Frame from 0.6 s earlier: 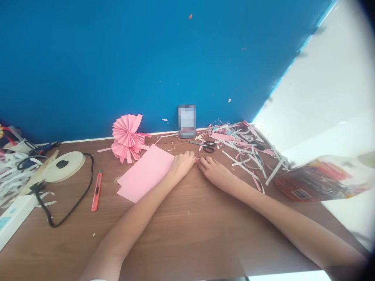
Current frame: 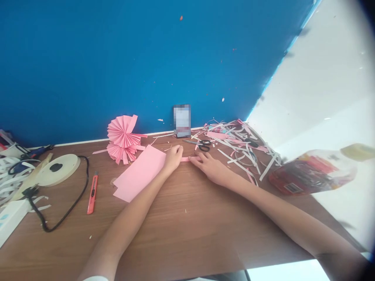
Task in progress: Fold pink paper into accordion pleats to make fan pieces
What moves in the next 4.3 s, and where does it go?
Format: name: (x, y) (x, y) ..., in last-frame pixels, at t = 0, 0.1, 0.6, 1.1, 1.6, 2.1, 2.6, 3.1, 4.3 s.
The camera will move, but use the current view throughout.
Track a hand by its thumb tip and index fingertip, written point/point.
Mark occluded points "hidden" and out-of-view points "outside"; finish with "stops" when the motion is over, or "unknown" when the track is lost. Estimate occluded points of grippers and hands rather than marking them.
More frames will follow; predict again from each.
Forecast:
pleated pink paper strip: (186, 159) (190, 160) (186, 160) (185, 161) (188, 154) (192, 154) (189, 157) (187, 149) (168, 140)
pink paper sheet: (141, 172) (141, 172) (145, 174) (148, 174) (148, 175) (149, 177) (151, 180) (152, 184) (172, 173)
pink paper sheet: (137, 179) (137, 179) (125, 185) hidden hidden hidden hidden hidden (163, 182)
left hand: (182, 147)/(181, 155) (185, 150)/(184, 157) (180, 143)/(178, 149) (154, 158)/(148, 148) (153, 150)/(151, 148) (157, 150)/(158, 144) (158, 152)/(161, 149) (155, 159)/(164, 152) (154, 137)/(153, 135)
right hand: (206, 166)/(190, 158) (203, 166)/(189, 159) (200, 164)/(195, 156) (200, 165)/(197, 165) (203, 161)/(200, 160) (206, 162)/(202, 163) (201, 165)/(197, 168) (199, 159)/(192, 157) (190, 161)/(188, 158)

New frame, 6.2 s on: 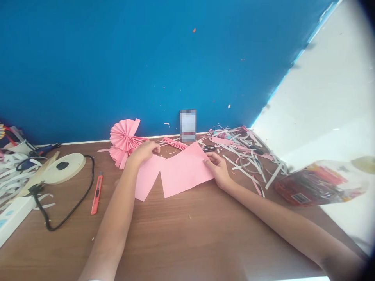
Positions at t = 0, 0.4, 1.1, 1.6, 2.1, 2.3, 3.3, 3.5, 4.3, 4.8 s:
pink paper sheet: (186, 169) (190, 171) (189, 179) stops
right hand: (205, 160)/(204, 157) (210, 161)/(208, 162) (202, 159)/(202, 162) (201, 161)/(200, 163) (211, 151)/(211, 152) (216, 148)/(218, 146) (204, 164)/(201, 162) (205, 164)/(202, 163) (210, 158)/(208, 159) (211, 158)/(209, 159)

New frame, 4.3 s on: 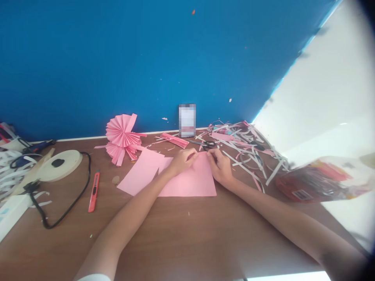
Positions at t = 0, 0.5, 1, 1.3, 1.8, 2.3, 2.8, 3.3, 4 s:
pink paper sheet: (189, 177) (189, 178) (189, 178) (190, 177) (191, 178) (195, 171) (195, 162) (196, 165) (197, 176)
left hand: (197, 155)/(196, 160) (197, 155)/(196, 161) (198, 156)/(197, 161) (197, 156)/(196, 161) (198, 155)/(202, 155) (195, 156)/(196, 153) (187, 146)/(187, 147) (187, 147)/(188, 142) (178, 149)/(181, 148)
right hand: (209, 155)/(207, 156) (210, 155)/(209, 156) (210, 156)/(210, 157) (210, 153)/(210, 155) (207, 153)/(205, 154) (216, 148)/(214, 148) (217, 150)/(218, 141) (217, 146)/(215, 143) (213, 149)/(211, 148)

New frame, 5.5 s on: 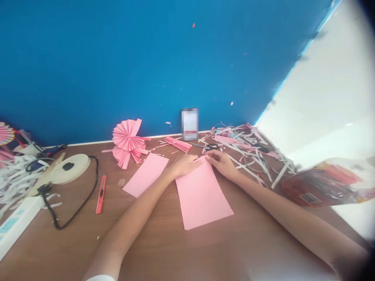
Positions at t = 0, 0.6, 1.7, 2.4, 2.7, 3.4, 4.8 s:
pink paper sheet: (201, 193) (199, 192) (203, 195) (189, 165) (196, 147) (195, 156) (192, 153)
left hand: (204, 161)/(194, 166) (201, 160)/(202, 159) (201, 161)/(199, 163) (185, 141)/(187, 142) (179, 141)/(172, 131) (166, 143)/(170, 140) (198, 171)/(192, 173)
right hand: (207, 157)/(204, 155) (207, 158)/(203, 154) (206, 159)/(202, 154) (205, 157)/(204, 157) (216, 151)/(212, 152) (216, 159)/(207, 159) (207, 167)/(202, 163)

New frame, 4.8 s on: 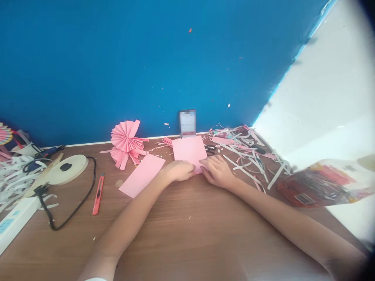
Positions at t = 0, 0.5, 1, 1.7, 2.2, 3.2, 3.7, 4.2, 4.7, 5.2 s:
left hand: (196, 172)/(190, 174) (189, 180)/(185, 178) (184, 178)/(181, 178) (181, 178)/(178, 178) (181, 179)/(178, 179) (181, 181)/(175, 174) (182, 182)/(176, 174) (182, 181)/(176, 177) (182, 180)/(178, 178) (182, 182)/(178, 175)
right hand: (204, 168)/(199, 164) (203, 172)/(200, 175) (208, 171)/(208, 173) (205, 172)/(214, 172) (206, 172)/(214, 172) (208, 172)/(213, 170) (201, 177)/(194, 177) (194, 184)/(187, 178) (194, 184)/(184, 178) (197, 181)/(197, 184)

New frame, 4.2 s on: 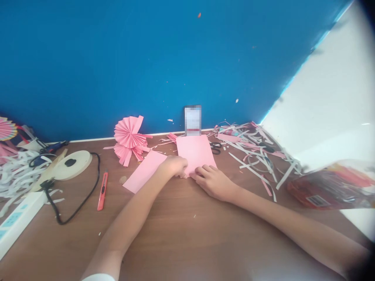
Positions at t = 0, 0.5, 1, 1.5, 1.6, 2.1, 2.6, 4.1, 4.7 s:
pink paper sheet: (195, 155) (195, 154) (195, 155) (196, 155) (196, 155) (196, 155) (196, 155) (212, 133) (215, 151)
left hand: (186, 179)/(180, 175) (186, 178)/(182, 176) (187, 180)/(182, 172) (185, 180)/(180, 171) (185, 180)/(180, 171) (184, 182)/(181, 171) (183, 181)/(180, 171) (206, 160)/(203, 159) (202, 161)/(209, 159)
right hand: (199, 182)/(191, 177) (199, 182)/(189, 176) (202, 180)/(202, 182) (212, 180)/(215, 183) (212, 180)/(215, 183) (215, 177)/(211, 178) (211, 178)/(209, 179) (213, 169)/(204, 156) (212, 172)/(205, 170)

